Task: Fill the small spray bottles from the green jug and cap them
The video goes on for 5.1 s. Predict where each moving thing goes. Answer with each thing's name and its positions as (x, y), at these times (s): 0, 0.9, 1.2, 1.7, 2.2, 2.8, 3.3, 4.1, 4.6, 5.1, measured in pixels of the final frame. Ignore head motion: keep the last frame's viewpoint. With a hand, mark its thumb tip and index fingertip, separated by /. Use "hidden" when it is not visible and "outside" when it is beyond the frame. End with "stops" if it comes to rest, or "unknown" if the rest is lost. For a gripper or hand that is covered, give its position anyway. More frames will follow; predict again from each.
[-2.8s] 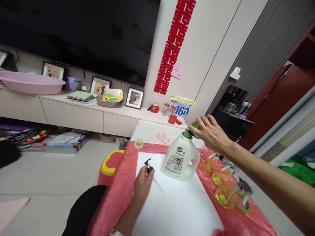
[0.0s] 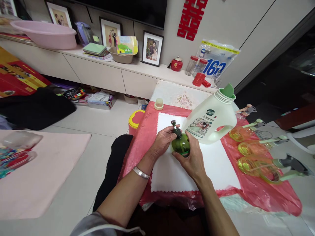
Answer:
round green bottle: (181, 144) (190, 153) stops
dark pump head with tube: (176, 129) (201, 144) (201, 143) (202, 143) (199, 142) (198, 142) (198, 140) (202, 142) stops
left hand: (177, 135)/(179, 126) (200, 152)/(201, 144) (198, 152)/(200, 143) (197, 151)/(202, 144) (199, 150)/(200, 143) (198, 150)/(202, 142) (198, 150)/(200, 141) (203, 153)/(203, 139) (204, 154)/(201, 132) (202, 153)/(200, 129)
right hand: (175, 150)/(185, 131) (183, 157)/(196, 143) stops

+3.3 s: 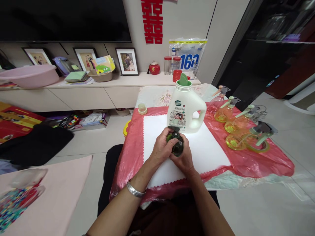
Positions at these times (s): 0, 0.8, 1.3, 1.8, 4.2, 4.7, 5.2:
round green bottle: (176, 145) (176, 145) (176, 144) (176, 144) (145, 96) (147, 98) (147, 98)
dark pump head with tube: (175, 130) (178, 131) (178, 132) (177, 132) (140, 82) (144, 87) (144, 87)
left hand: (176, 140)/(177, 131) (180, 140)/(178, 129) (181, 142)/(175, 123) (180, 141)/(174, 120) (145, 87)/(141, 83) (144, 95)/(141, 90) (154, 142)/(155, 139)

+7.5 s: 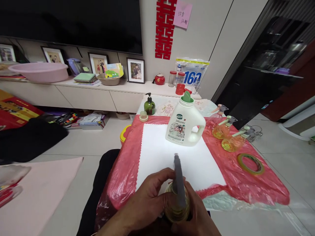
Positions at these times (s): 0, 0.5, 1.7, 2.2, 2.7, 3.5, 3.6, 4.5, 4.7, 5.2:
ribbed yellow spray bottle: (176, 203) (178, 193) (231, 171) (230, 109) (217, 100) (215, 98) (215, 97) (219, 91) (219, 90) (213, 90)
grey trigger spray head: (179, 182) (182, 171) (145, 126) (147, 129) (145, 128) stops
left hand: (182, 198)/(185, 182) (192, 190)/(186, 170) (147, 132)/(150, 128) (150, 136)/(152, 131) stops
right hand: (176, 227)/(170, 178) (170, 201)/(176, 171) (218, 171)/(234, 156) (219, 115)/(228, 94) (215, 104)/(213, 87) (218, 98)/(209, 83) (219, 98)/(210, 83) (227, 90)/(215, 77) (227, 88)/(214, 75) (224, 86)/(208, 76)

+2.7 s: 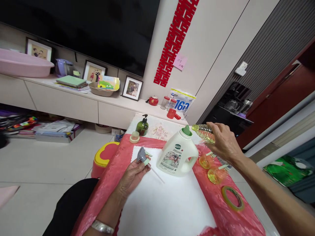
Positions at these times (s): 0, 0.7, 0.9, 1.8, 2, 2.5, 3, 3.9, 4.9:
ribbed yellow spray bottle: (206, 133) (204, 131) (204, 130) (207, 126) (207, 125) (204, 125) (202, 125) (206, 169) (178, 216)
grey trigger spray head: (143, 156) (143, 156) (142, 156) (142, 156) (142, 156) (142, 156) (142, 156) (139, 155) (141, 177)
left hand: (145, 163)/(146, 157) (144, 163)/(145, 158) (144, 163)/(145, 158) (144, 163)/(145, 158) (144, 163)/(145, 158) (144, 163)/(145, 158) (144, 163)/(145, 159) (144, 157)/(141, 156) (150, 183)/(146, 175)
right hand: (209, 139)/(207, 125) (211, 135)/(204, 122) (212, 135)/(205, 122) (218, 131)/(209, 118) (218, 129)/(209, 117) (216, 128)/(205, 117) (214, 127)/(201, 118) (202, 178)/(204, 154) (178, 229)/(181, 197)

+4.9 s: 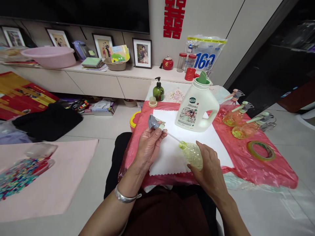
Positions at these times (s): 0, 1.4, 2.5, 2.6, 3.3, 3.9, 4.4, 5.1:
ribbed yellow spray bottle: (192, 155) (189, 159) (186, 161) (186, 161) (186, 162) (185, 164) (184, 163) (180, 163)
grey trigger spray head: (155, 124) (172, 134) (175, 135) (175, 135) (174, 135) (175, 136) (172, 138) (171, 136)
left hand: (163, 128)/(160, 124) (179, 145)/(176, 136) (176, 145)/(179, 139) (176, 145)/(180, 139) (180, 147)/(179, 138) (181, 147)/(178, 134) (178, 146)/(181, 138) (174, 148)/(178, 141)
right hand: (193, 162)/(196, 142) (185, 167)/(193, 147) (182, 171)/(190, 148) (182, 171)/(190, 148) (181, 171)/(189, 148) (180, 173)/(188, 148) (179, 172)/(186, 148) (178, 175)/(182, 147)

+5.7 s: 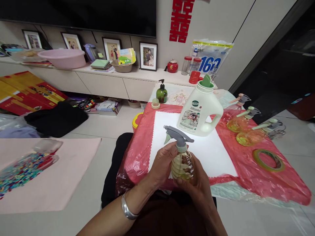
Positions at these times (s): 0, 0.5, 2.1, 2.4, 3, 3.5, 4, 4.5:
ribbed yellow spray bottle: (183, 167) (181, 168) hidden (153, 136) (166, 95) (166, 97) (165, 99) (161, 94)
grey trigger spray head: (178, 136) (177, 138) (145, 130) (159, 118) (168, 78) (167, 81) (167, 83) (163, 79)
left hand: (177, 147)/(184, 146) (177, 145)/(185, 147) (132, 107)/(138, 104) (155, 139)/(151, 128) (153, 146)/(158, 139) (153, 146)/(159, 141) stops

